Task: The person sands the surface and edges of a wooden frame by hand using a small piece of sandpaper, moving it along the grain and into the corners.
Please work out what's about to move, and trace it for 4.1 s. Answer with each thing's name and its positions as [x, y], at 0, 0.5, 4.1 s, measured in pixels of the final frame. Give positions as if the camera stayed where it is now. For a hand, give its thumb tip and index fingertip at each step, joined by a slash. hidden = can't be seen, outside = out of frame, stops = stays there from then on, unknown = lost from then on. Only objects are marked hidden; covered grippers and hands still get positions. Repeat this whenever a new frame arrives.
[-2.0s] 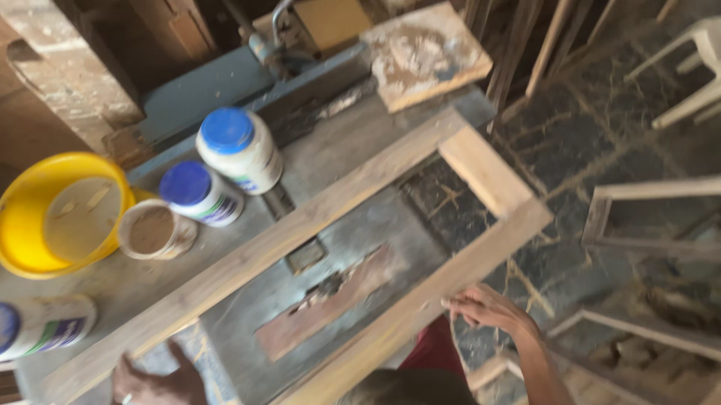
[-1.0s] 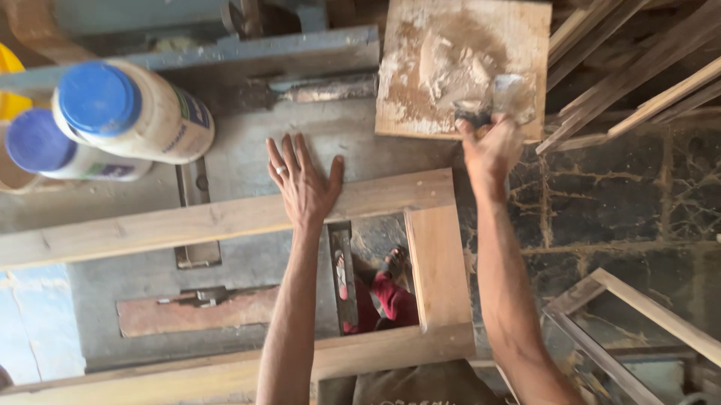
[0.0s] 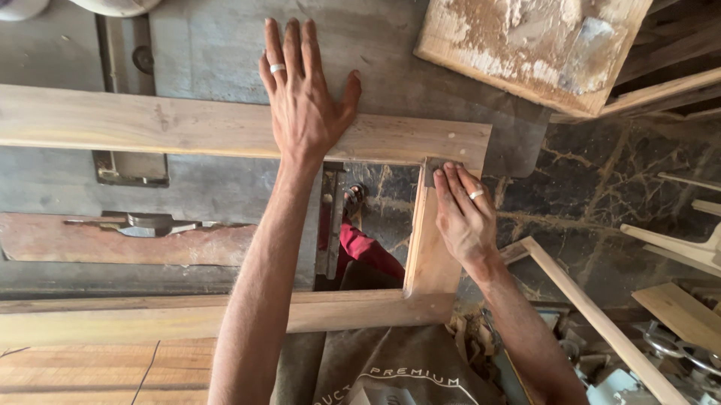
small flat putty scraper: [437, 171] [439, 188] [429, 160]
right hand: [445, 189]/[440, 174] [462, 200]/[447, 185] [436, 178]/[434, 162]

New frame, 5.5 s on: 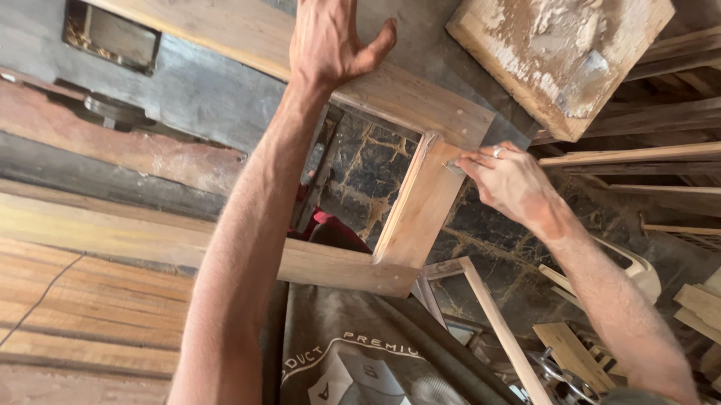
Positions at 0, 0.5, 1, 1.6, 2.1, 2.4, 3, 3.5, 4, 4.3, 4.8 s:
small flat putty scraper: [455, 165] [449, 135] [449, 167] [471, 238] [452, 251] [455, 254] [461, 256] [449, 261] [450, 248] [449, 253] [452, 247]
right hand: [480, 173]/[462, 162] [472, 142]/[455, 127] [461, 177]/[448, 163] [471, 243]/[472, 237] [455, 257]/[458, 255] [459, 259]/[461, 255] [467, 262]/[469, 259] [459, 263]/[459, 256] [456, 254]/[456, 249] stops

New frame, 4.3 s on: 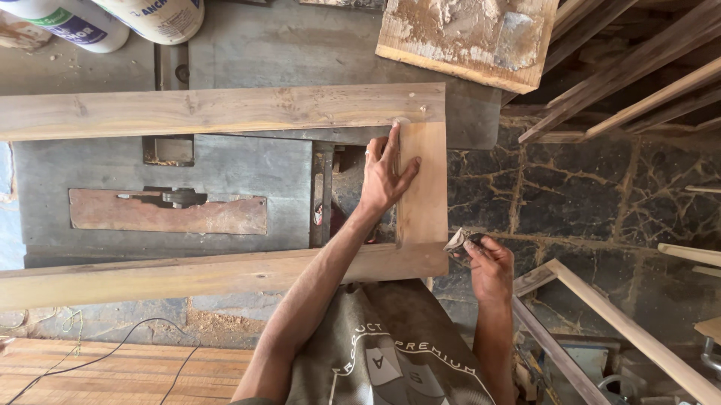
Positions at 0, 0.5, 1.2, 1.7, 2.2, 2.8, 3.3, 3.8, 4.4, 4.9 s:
small flat putty scraper: [461, 242] [459, 234] [422, 121] [430, 130] [464, 111] [469, 133] [447, 122] [442, 100] [445, 127] [438, 107]
left hand: [416, 164]/[393, 125] [416, 168]/[399, 137] [380, 232]/[367, 206] [346, 238]/[333, 214] [327, 229]/[312, 213] [388, 229]/[358, 231] [387, 228]/[359, 233] [381, 224]/[356, 230] stops
right hand: [470, 244]/[469, 238] [470, 240]/[467, 235] [435, 128]/[427, 116] [450, 135]/[433, 128] [467, 123]/[467, 111] [482, 121]/[469, 119] [458, 113]/[449, 114] [453, 102]/[445, 99] [455, 118]/[446, 116] [447, 106]/[438, 106]

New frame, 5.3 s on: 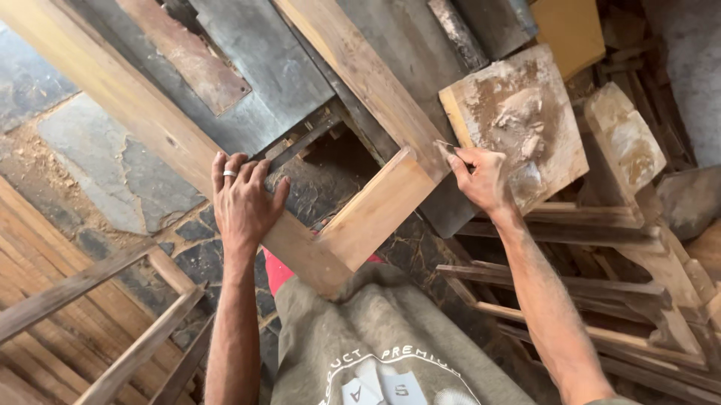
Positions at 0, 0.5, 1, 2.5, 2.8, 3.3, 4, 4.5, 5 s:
small flat putty scraper: [448, 151] [425, 165] [431, 134] [509, 232] [555, 207] [525, 118] [405, 251] [357, 256] [357, 242]
left hand: [287, 177]/[265, 158] [290, 176]/[270, 157] [287, 173]/[271, 156] [296, 168]/[291, 166] [300, 164]/[291, 169] [278, 172]/[267, 170] [274, 146]/[261, 128] [272, 140]/[257, 110] [273, 126]/[258, 101]
right hand: [450, 155]/[448, 148] [430, 186]/[430, 167] [451, 135]/[436, 130] [518, 233]/[512, 227] [559, 208]/[557, 202] [531, 126]/[525, 129] [409, 265]/[410, 253] [347, 288]/[347, 278] [369, 248]/[368, 237]

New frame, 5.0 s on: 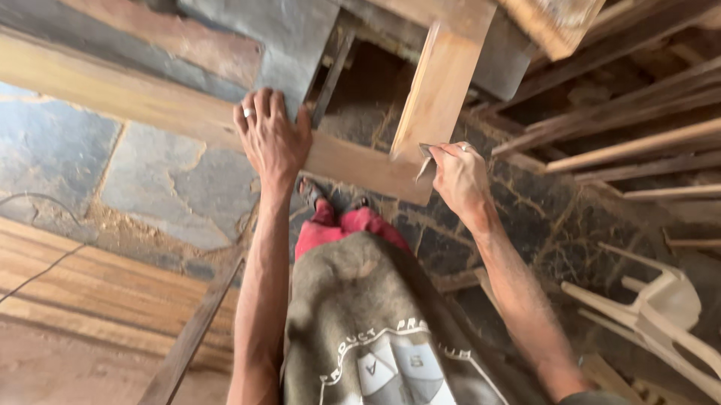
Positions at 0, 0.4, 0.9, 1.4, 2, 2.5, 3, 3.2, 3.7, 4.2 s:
small flat putty scraper: [427, 161] [426, 173] [399, 171] [403, 179] [402, 199] [403, 187] [383, 192] [383, 175] [448, 182] [504, 161]
left hand: [303, 107]/[278, 94] [296, 98]/[273, 86] [297, 96]/[273, 82] [298, 97]/[272, 85] [294, 93]/[268, 79] [290, 93]/[266, 81] [290, 87]/[267, 77] [290, 89]/[266, 75] [324, 164]/[291, 128] [623, 256]/[620, 223]
right hand: [441, 159]/[433, 151] [434, 177]/[430, 175] [412, 181]/[405, 173] [419, 177]/[410, 172] [423, 201]/[414, 192] [415, 195]/[409, 184] [403, 195]/[396, 186] [407, 181]/[391, 174] [459, 185]/[450, 178] [516, 164]/[518, 159]

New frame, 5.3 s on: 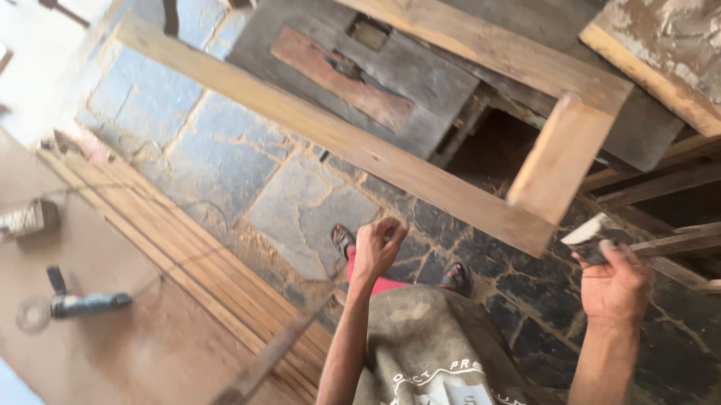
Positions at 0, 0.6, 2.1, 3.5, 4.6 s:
small flat putty scraper: [595, 237] [350, 151] [352, 149] [345, 136] [326, 132]
left hand: [404, 224]/[396, 231] [232, 177]/[232, 172] [278, 217]/[279, 212] [276, 40]/[276, 41] [272, 51]/[270, 47]
right hand: [599, 244]/[596, 237] [345, 179]/[346, 152] [357, 153]/[353, 148] [341, 148]/[344, 136] [339, 141]/[330, 129]

